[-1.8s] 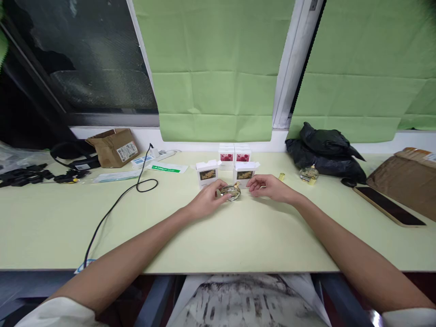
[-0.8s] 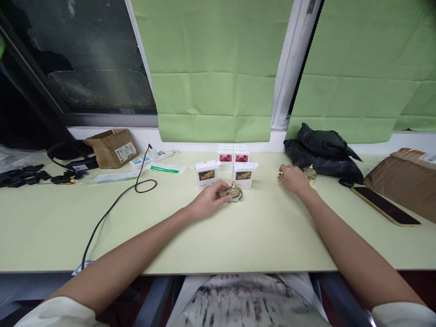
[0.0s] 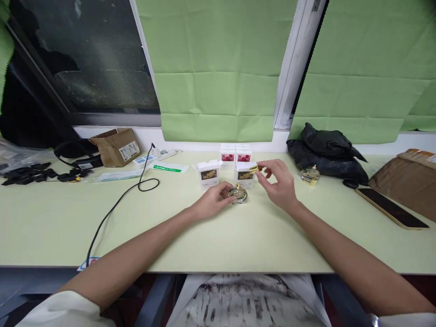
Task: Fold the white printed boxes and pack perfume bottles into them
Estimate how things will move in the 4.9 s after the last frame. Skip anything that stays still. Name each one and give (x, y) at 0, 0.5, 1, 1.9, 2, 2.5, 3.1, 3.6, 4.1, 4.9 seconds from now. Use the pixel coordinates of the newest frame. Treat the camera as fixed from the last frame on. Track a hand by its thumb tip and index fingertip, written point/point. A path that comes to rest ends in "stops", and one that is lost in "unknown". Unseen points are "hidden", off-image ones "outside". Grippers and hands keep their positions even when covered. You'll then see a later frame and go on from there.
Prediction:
round glass perfume bottle: (238, 195) (238, 196) (239, 197) (239, 198) (239, 197) (239, 197) (229, 191) (226, 190) (222, 191) (222, 189)
round glass perfume bottle: (310, 174) (310, 174) (310, 174) (310, 174) (310, 174) (310, 174) (307, 174) (306, 174) (297, 175) (284, 177)
gold perfume cap: (254, 170) (239, 184) (239, 186) (239, 188) (239, 187) (240, 187) (230, 182) (227, 181) (223, 181) (222, 180)
left hand: (237, 198)/(235, 192) (238, 200)/(237, 193) (239, 199)/(238, 193) (237, 200)/(236, 194) (237, 200)/(236, 194) (236, 200)/(235, 194) (227, 195)/(225, 190) (229, 192)/(224, 188) (226, 195)/(216, 190) (235, 205)/(229, 198)
right hand: (260, 172)/(257, 165) (244, 187)/(236, 181) (243, 186)/(237, 182) (243, 189)/(237, 184) (243, 189)/(237, 184) (241, 193)/(237, 183) (293, 153)/(289, 150) (309, 164)/(316, 161) unknown

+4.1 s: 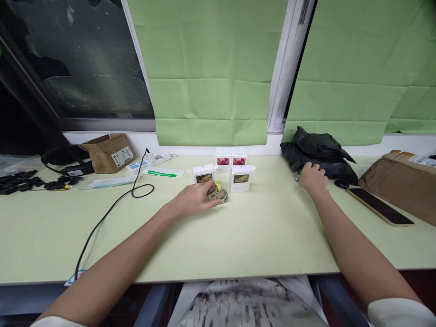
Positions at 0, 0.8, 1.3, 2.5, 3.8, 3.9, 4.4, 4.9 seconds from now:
round glass perfume bottle: (291, 177) (278, 179) (253, 200) (240, 204) stops
small gold spray nozzle: hidden hidden (297, 184) (298, 182) hidden hidden hidden (255, 185)
left hand: (222, 200)/(212, 194) (230, 209)/(225, 202) (237, 217)/(235, 208) (238, 211)/(230, 208) (238, 210)/(233, 206) (238, 211)/(235, 204) stops

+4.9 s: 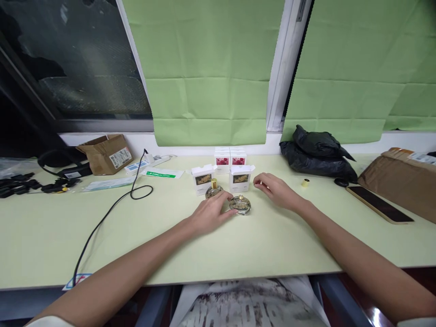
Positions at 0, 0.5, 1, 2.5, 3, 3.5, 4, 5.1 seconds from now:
small gold spray nozzle: (255, 184) (243, 186) (240, 192) stops
right hand: (258, 184)/(255, 186) (249, 189)/(241, 186) (244, 195)/(240, 194) (244, 197)/(240, 193) (246, 195)/(241, 197) (245, 195)/(243, 199) (244, 195)/(243, 198) (253, 191)/(250, 189)

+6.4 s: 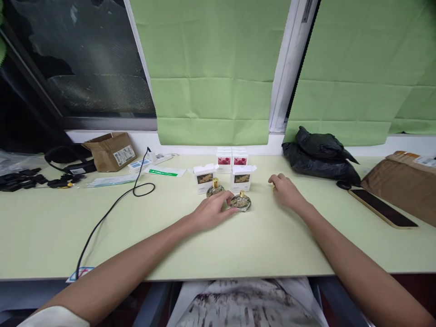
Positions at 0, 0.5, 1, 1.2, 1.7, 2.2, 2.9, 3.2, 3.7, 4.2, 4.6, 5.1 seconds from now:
gold perfume cap: (272, 184) (251, 193) (253, 192) (253, 192) (255, 192) (253, 183) (243, 189) (243, 191) stops
right hand: (278, 187)/(269, 183) (252, 197)/(249, 191) (253, 196)/(253, 194) (253, 197)/(253, 194) (253, 197)/(253, 194) (254, 186)/(256, 183) (246, 193)/(241, 188) (245, 194)/(240, 191) stops

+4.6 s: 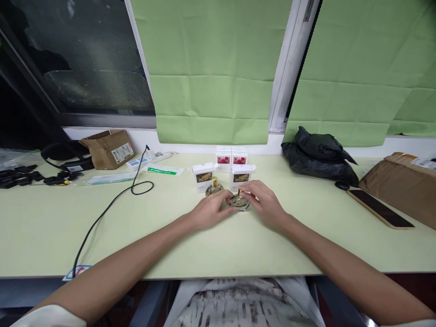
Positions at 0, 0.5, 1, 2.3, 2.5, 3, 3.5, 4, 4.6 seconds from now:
round glass perfume bottle: (238, 202) (238, 202) (238, 203) (238, 202) (238, 202) (237, 203) (238, 202) (243, 197) (246, 195)
gold perfume cap: (240, 193) (240, 192) (240, 193) (240, 192) (240, 192) (240, 192) (240, 191) (245, 186) (249, 184)
left hand: (236, 208)/(233, 203) (236, 208)/(232, 203) (236, 208)/(233, 203) (236, 208)/(231, 204) (236, 208)/(232, 204) (236, 208)/(232, 204) (235, 208)/(231, 204) (232, 201)/(232, 199) (230, 200)/(228, 203)
right hand: (244, 195)/(238, 191) (245, 195)/(239, 192) (244, 195)/(238, 192) (243, 197)/(237, 192) (243, 198)/(237, 191) (242, 199)/(238, 191) (240, 202)/(239, 188) (245, 196)/(244, 185) (250, 191)/(247, 181)

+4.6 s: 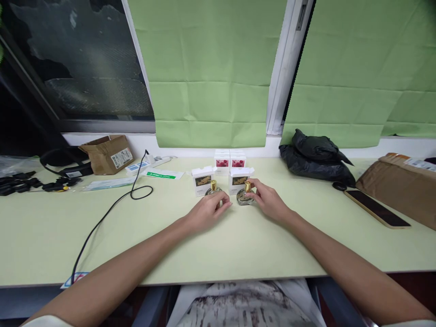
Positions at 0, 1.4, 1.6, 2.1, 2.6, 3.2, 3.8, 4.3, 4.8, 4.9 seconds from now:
round glass perfume bottle: (213, 193) (213, 193) (213, 193) (215, 196) (218, 203) (220, 206) (220, 207) (222, 209) (229, 204) (234, 198)
gold perfume cap: (213, 184) (213, 184) (213, 184) (215, 186) (219, 192) (220, 195) (221, 197) (222, 199) (242, 202) (253, 196)
white box with brown picture: (203, 180) (204, 181) (205, 181) (212, 185) (216, 189) (219, 191) stops
left hand: (229, 203)/(227, 206) (203, 177)/(199, 174) (205, 178)/(202, 176) (210, 182)/(208, 178) (214, 186)/(214, 183) (213, 185)/(213, 185) (217, 188)/(215, 184) (215, 190)/(219, 184) (210, 191)/(219, 191) (211, 192)/(220, 193)
right hand: (249, 193)/(246, 183) (236, 212)/(229, 201) (231, 220)/(222, 199) (230, 222)/(217, 205) (231, 217)/(223, 207) (231, 215)/(226, 200) (230, 214)/(225, 201) (227, 214)/(225, 200) (239, 213)/(235, 198) (244, 207)/(243, 192)

